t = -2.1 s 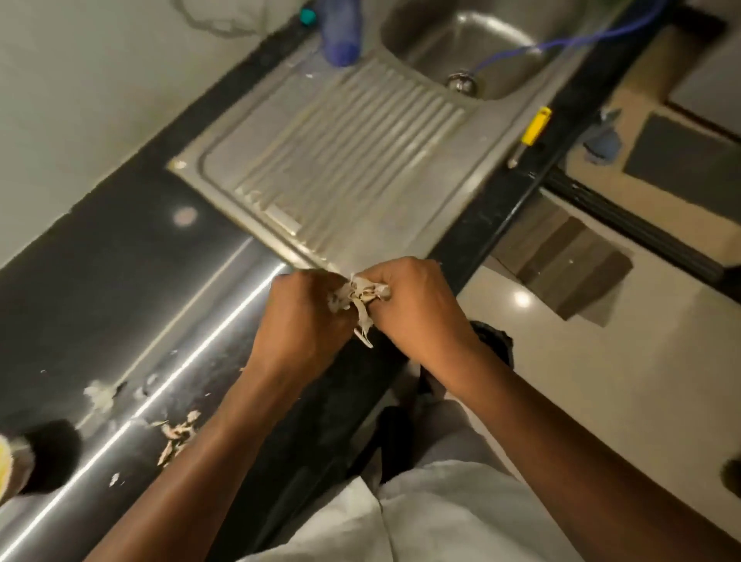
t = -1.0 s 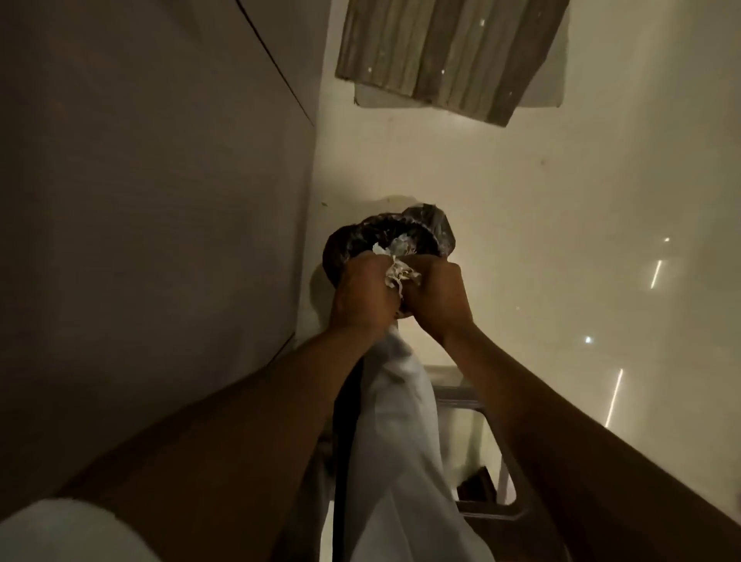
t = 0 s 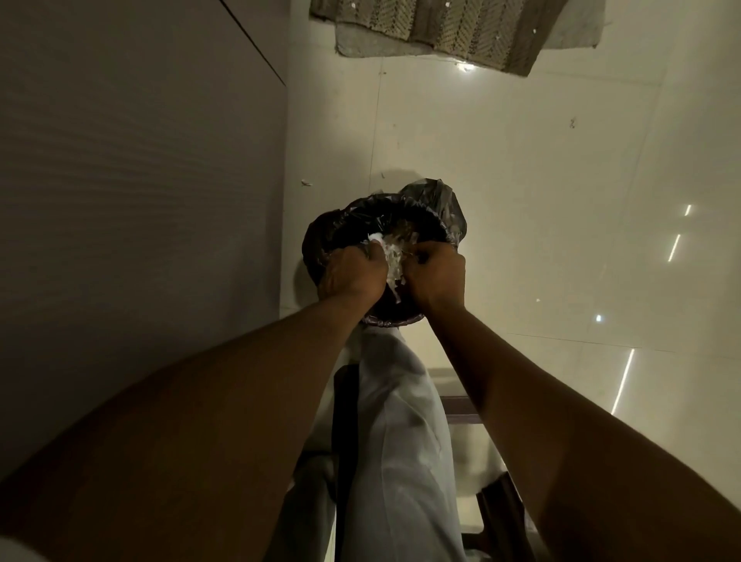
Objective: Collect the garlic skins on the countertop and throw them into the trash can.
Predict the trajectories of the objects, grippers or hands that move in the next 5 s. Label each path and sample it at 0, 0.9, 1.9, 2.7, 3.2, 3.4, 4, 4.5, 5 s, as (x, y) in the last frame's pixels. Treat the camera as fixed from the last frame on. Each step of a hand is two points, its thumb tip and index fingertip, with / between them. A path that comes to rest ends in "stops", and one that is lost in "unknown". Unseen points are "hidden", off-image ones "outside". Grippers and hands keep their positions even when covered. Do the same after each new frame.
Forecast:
small pile of garlic skins: (284, 348) (284, 348) (284, 348) (284, 348) outside outside hidden hidden hidden
left hand: (371, 237)/(369, 269) (351, 276)/(368, 272) unknown
right hand: (414, 261)/(401, 263) (424, 312)/(416, 277) unknown

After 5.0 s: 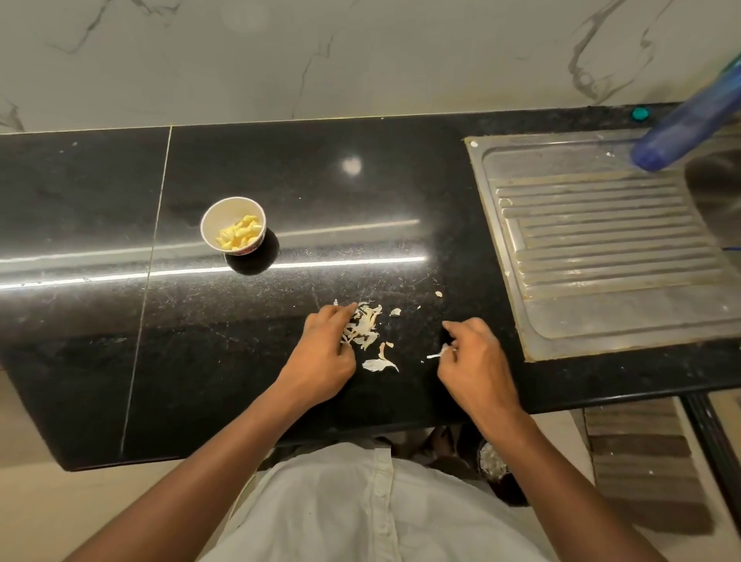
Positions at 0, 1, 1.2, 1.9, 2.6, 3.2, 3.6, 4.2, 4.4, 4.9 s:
small pile of garlic skins: (365, 330) (368, 338) (368, 338) (359, 344) (367, 338) (470, 343) (637, 477) (546, 473) (532, 464) (534, 466)
left hand: (345, 343)/(352, 298) (332, 345)/(333, 297) (323, 349)/(325, 304) (358, 371)/(341, 315) (360, 337)/(366, 337) (469, 335)/(474, 341) (625, 469)/(642, 479) (540, 471)/(539, 467) (524, 465)/(523, 460) (529, 461)/(533, 461)
right hand: (449, 344)/(449, 319) (422, 314)/(412, 281) (422, 325)/(420, 285) (368, 370)/(351, 330) (382, 341)/(371, 337) (473, 349)/(472, 337) (626, 483)/(628, 470) (544, 483)/(543, 478) (535, 474)/(534, 469) (533, 481)/(538, 477)

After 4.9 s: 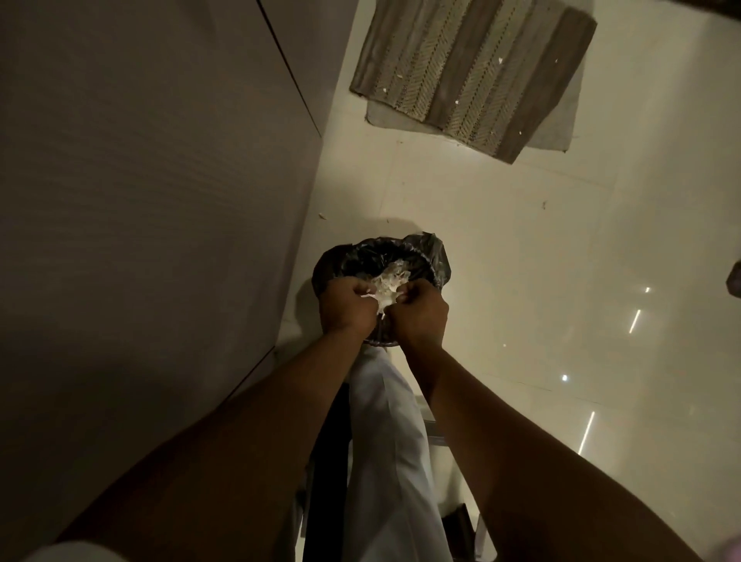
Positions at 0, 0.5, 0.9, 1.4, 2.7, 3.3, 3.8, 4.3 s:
left hand: (369, 303)/(375, 290) (369, 299)/(371, 282) (336, 314)/(347, 304) unknown
right hand: (396, 312)/(396, 299) (392, 302)/(390, 289) (370, 325)/(357, 295) unknown

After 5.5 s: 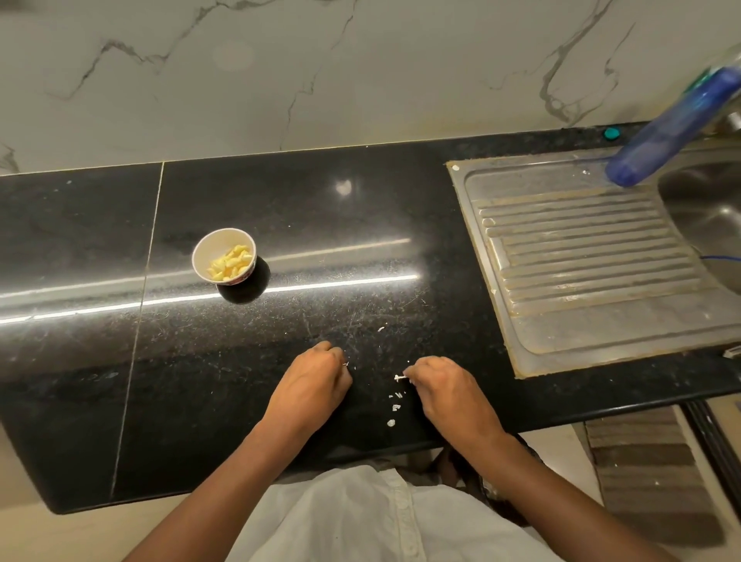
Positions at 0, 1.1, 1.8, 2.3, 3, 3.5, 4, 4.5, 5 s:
thin garlic skin scraps: (403, 375) (650, 534) (536, 493) (519, 493) hidden hidden hidden hidden hidden
left hand: (345, 365)/(336, 379) (624, 508)/(644, 525) (526, 482)/(522, 481) (514, 480)/(514, 478) (513, 478)/(520, 474) (566, 481)/(566, 473) (632, 443)/(654, 441) (381, 385)/(394, 362) (290, 420)/(280, 382)
right hand: (412, 380)/(403, 370) (640, 532)/(638, 519) (535, 495)/(533, 492) (524, 494)/(524, 494) (523, 488)/(523, 486) (574, 510)/(577, 499) (651, 459)/(655, 441) (441, 376)/(417, 357) (355, 397)/(322, 365)

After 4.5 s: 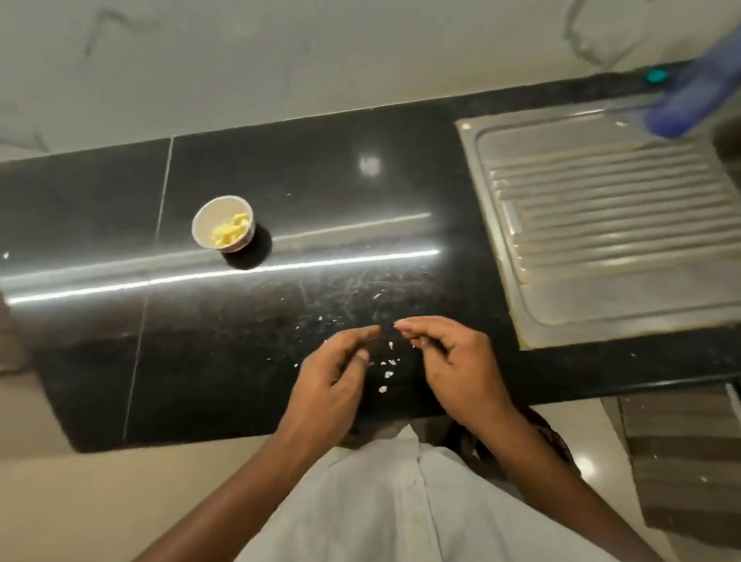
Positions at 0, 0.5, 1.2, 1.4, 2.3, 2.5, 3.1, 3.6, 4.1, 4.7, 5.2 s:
tiny garlic skin flakes: (388, 366) (389, 356) (391, 341) (384, 358) (381, 363) (382, 352) (373, 355) (371, 360) (373, 360) (375, 345) (378, 336)
left hand: (361, 348)/(376, 325) (277, 382)/(269, 346) (313, 354)/(305, 313) (298, 361)/(297, 334) (328, 362)/(307, 322) (366, 369)/(352, 324) (334, 357)/(313, 313) (352, 368)/(335, 322) (351, 377)/(347, 329) (332, 374)/(323, 330) (313, 354)/(306, 314)
right hand: (427, 341)/(401, 321) (344, 363)/(311, 331) (384, 394)/(349, 360) (427, 359)/(398, 329) (415, 376)/(384, 361) (409, 374)/(396, 333) (382, 356)/(397, 297) (377, 387)/(369, 332) (385, 391)/(385, 335) (379, 388)/(362, 341) (362, 366)/(358, 318)

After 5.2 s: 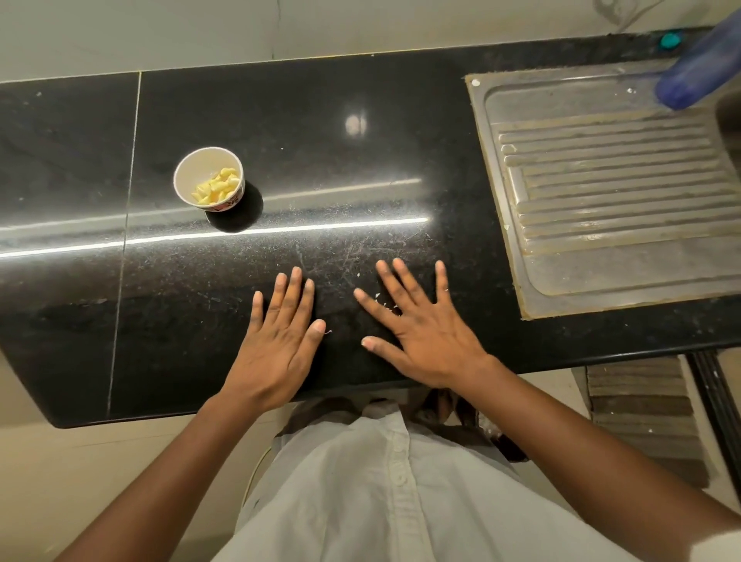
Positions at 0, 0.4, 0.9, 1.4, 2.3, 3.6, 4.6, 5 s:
tiny garlic skin flakes: (384, 305) (391, 313) (385, 307) hidden hidden (461, 339) (458, 330) (456, 327)
left hand: (318, 322)/(308, 280) (382, 328)/(375, 282) (344, 307)/(335, 264) (365, 329)/(366, 286) (368, 308)/(364, 308) (412, 336)/(410, 334) (408, 325)/(410, 318) (403, 312)/(398, 313)
right hand: (368, 336)/(363, 286) (410, 343)/(442, 287) (363, 305)/(366, 253) (396, 336)/(376, 304) (409, 337)/(397, 327) (463, 338)/(463, 328) (459, 329)/(459, 319) (456, 328)/(457, 317)

